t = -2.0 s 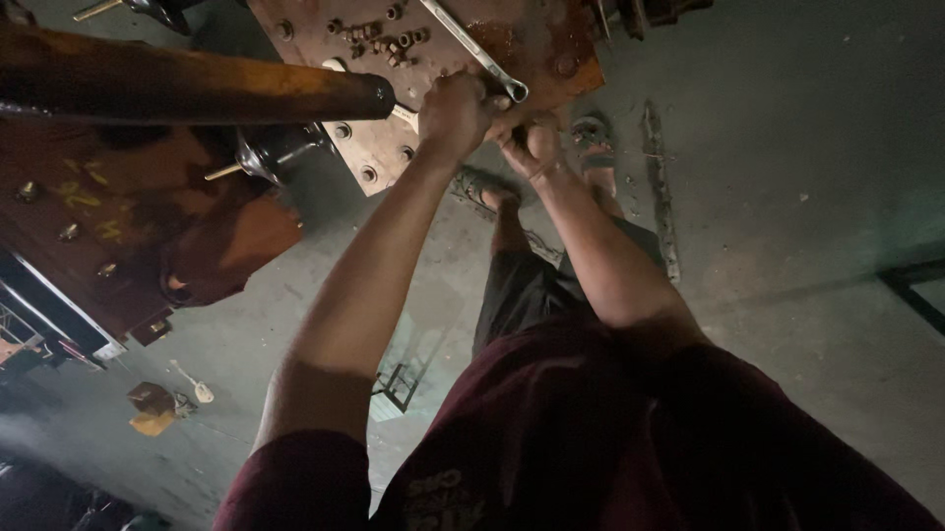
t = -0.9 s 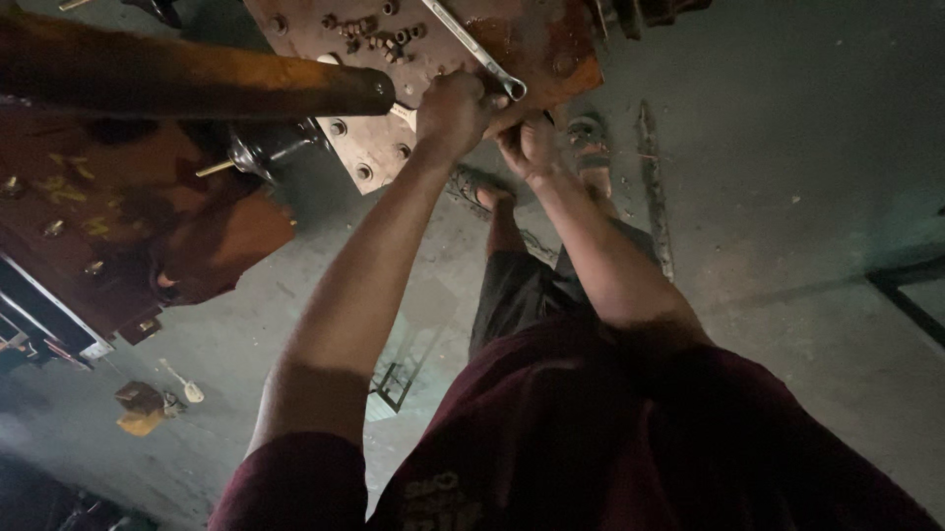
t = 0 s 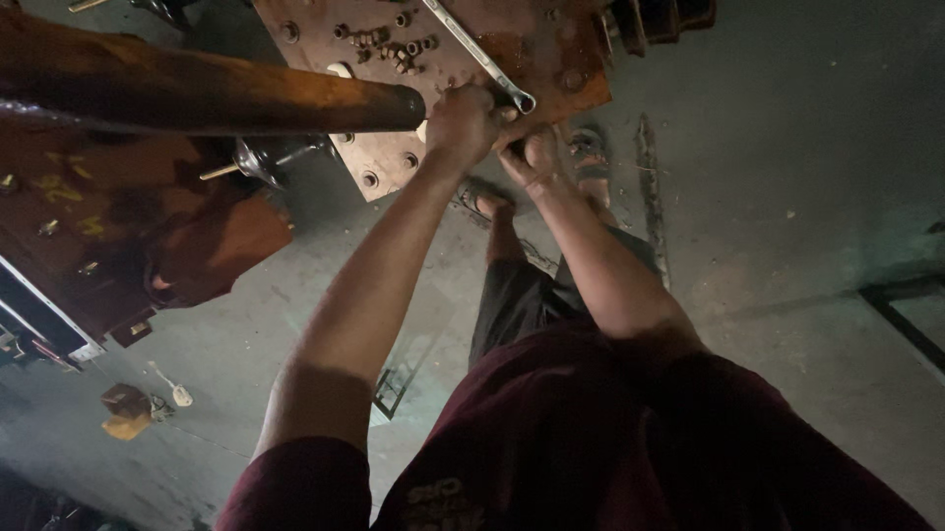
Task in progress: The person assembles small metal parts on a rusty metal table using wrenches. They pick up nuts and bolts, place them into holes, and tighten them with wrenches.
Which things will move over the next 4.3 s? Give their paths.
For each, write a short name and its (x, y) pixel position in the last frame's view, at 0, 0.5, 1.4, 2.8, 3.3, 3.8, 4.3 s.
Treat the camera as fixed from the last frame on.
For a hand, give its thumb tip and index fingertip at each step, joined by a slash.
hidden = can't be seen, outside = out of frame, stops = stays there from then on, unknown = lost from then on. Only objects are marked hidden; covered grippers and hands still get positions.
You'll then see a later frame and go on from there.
left hand: (519, 112)/(493, 113) (525, 111)/(504, 111) (529, 133)/(522, 122) (449, 163)/(441, 140) (448, 159)/(443, 144) (453, 162)/(444, 144) (457, 166)/(445, 143)
right hand: (498, 110)/(505, 99) (517, 97)/(514, 99) (505, 135)/(498, 135) (432, 120)/(404, 115) (444, 117)/(414, 113) stops

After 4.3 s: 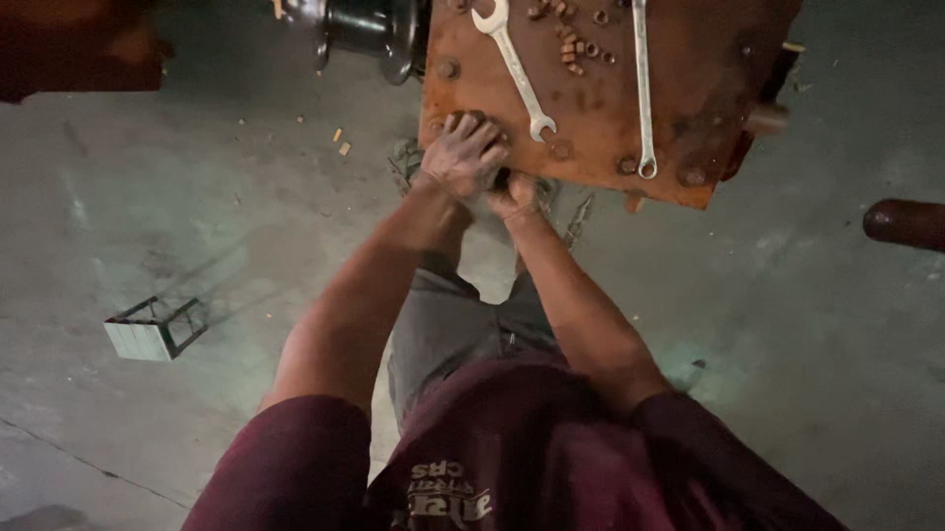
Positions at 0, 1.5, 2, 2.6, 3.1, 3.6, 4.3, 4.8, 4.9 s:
left hand: (506, 165)/(515, 139) (506, 174)/(522, 140) (507, 174)/(519, 142) (510, 168)/(523, 142) (512, 165)/(519, 142) (460, 123)/(432, 104) (473, 113)/(459, 111) (462, 128)/(432, 102) (461, 127)/(435, 100)
right hand: (520, 114)/(493, 93) (536, 126)/(502, 102) (482, 130)/(486, 94) (516, 133)/(510, 112) (483, 166)/(490, 143) (555, 127)/(563, 122) (484, 200)/(486, 188) (486, 98)/(445, 71) (489, 91)/(446, 74)

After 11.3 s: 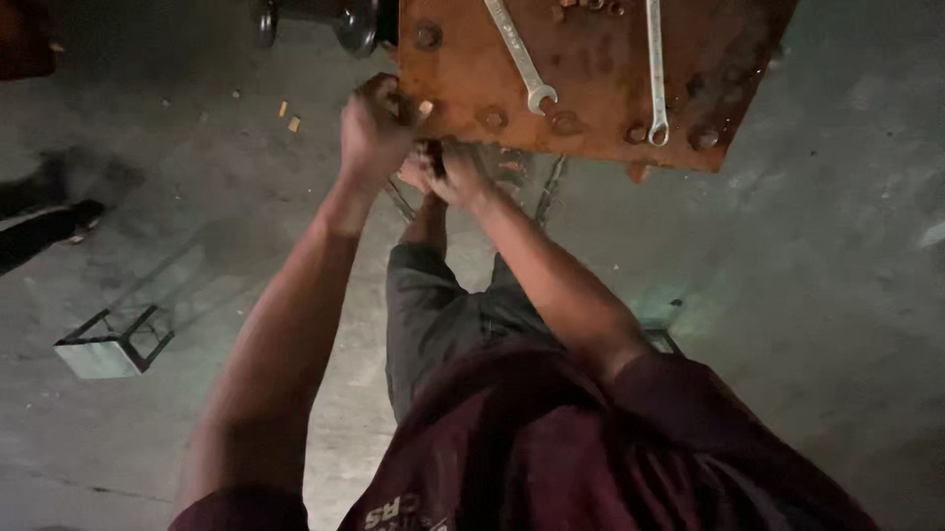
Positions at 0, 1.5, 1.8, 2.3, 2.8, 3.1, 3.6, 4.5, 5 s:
double open-end wrench: (517, 50) (426, 199) (408, 181) (433, 215) (470, 236) (465, 235) (407, 173) (426, 170) (437, 165)
long combination wrench: (656, 52) (656, 52) (671, 24) (549, 189) (510, 168) (485, 174) (505, 184) (537, 124) (535, 56)
left hand: (428, 106)/(409, 93) (433, 167)/(439, 161) (423, 144)/(407, 98) (444, 188)/(442, 179) (471, 245)/(453, 223) (460, 192)/(468, 176) (423, 118)/(424, 101) (412, 107)/(444, 91) (461, 84)/(468, 79)
right hand: (425, 118)/(414, 117) (621, 119)/(611, 86) (668, 48)/(681, 34) (553, 216)/(564, 217) (491, 226)/(515, 215) (483, 232)/(496, 220) (542, 188)/(499, 195) (552, 121)/(569, 113) (533, 49)/(554, 42)

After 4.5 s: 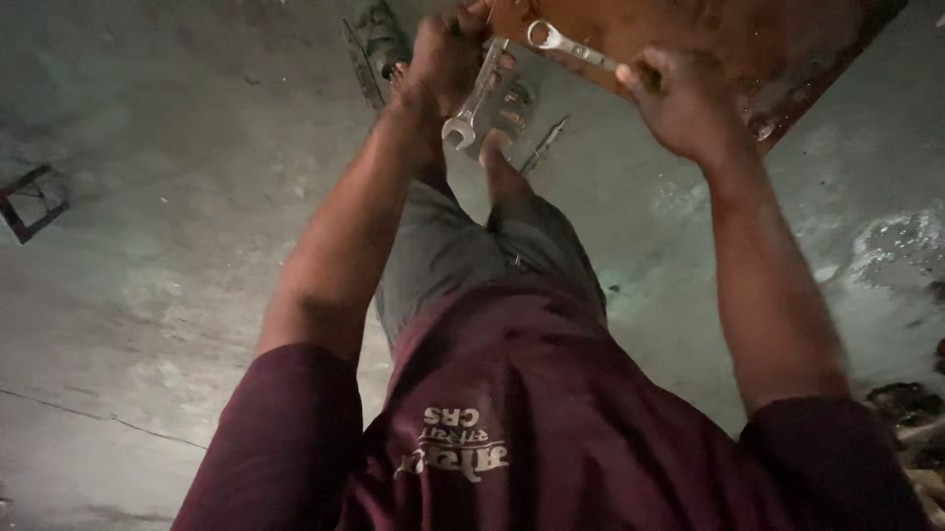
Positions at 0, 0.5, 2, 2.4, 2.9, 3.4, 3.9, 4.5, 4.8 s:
double open-end wrench: (481, 84) (494, 83) (494, 89) (493, 85) (493, 72) (500, 78) (502, 84) (503, 80) (504, 73)
long combination wrench: (620, 68) outside (623, 60) (590, 76) outside (572, 80) (582, 81) (616, 42) (603, 53)
left hand: (473, 10)/(510, 4) (538, 1)/outside outside/(537, 23) outside outside outside outside outside outside
right hand: (619, 72)/(632, 70) outside (598, 47)/(608, 66) (576, 42)/(581, 47) outside (561, 42)/(567, 64) (576, 45)/(575, 53) (597, 13)/(598, 35) (580, 21)/(590, 40)

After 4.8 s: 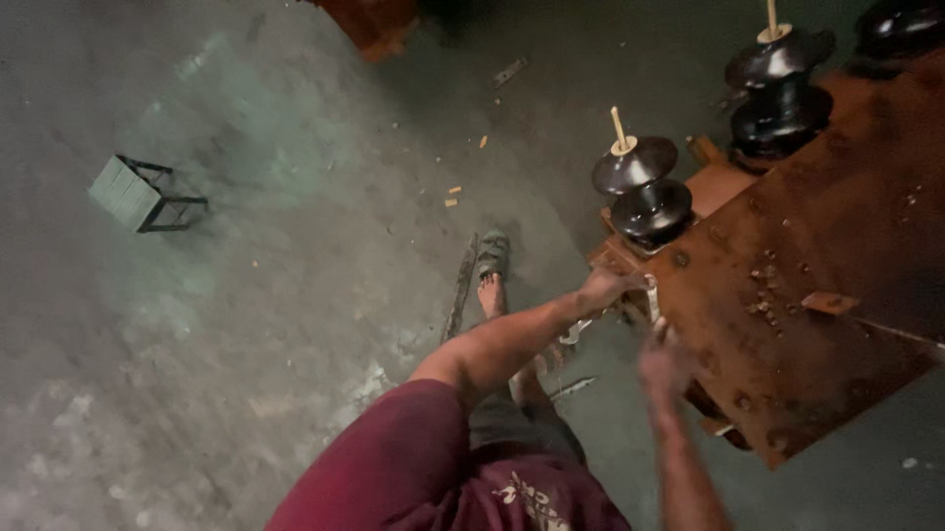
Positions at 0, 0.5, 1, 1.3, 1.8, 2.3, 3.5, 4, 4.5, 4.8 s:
long combination wrench: (660, 339) (629, 339) (687, 333) (627, 337) (697, 333) (708, 319) (669, 334) (712, 309) (644, 337) (712, 306)
left hand: (656, 277)/(647, 280) (662, 279)/(654, 279) (660, 276)/(653, 282) (661, 280)/(642, 290) (663, 282)/(651, 281) (662, 282)/(657, 287) (662, 268)/(651, 276) (665, 270)/(655, 277) (662, 273)/(664, 272) (663, 276)/(651, 274)
right hand: (653, 312)/(652, 328) (636, 318)/(630, 339) (673, 305)/(674, 321) (639, 314)/(634, 314) (675, 297)/(678, 311) (682, 302)/(682, 315) (663, 306)/(660, 312) (685, 290)/(691, 286) (647, 321)/(643, 333) (690, 291)/(698, 289)

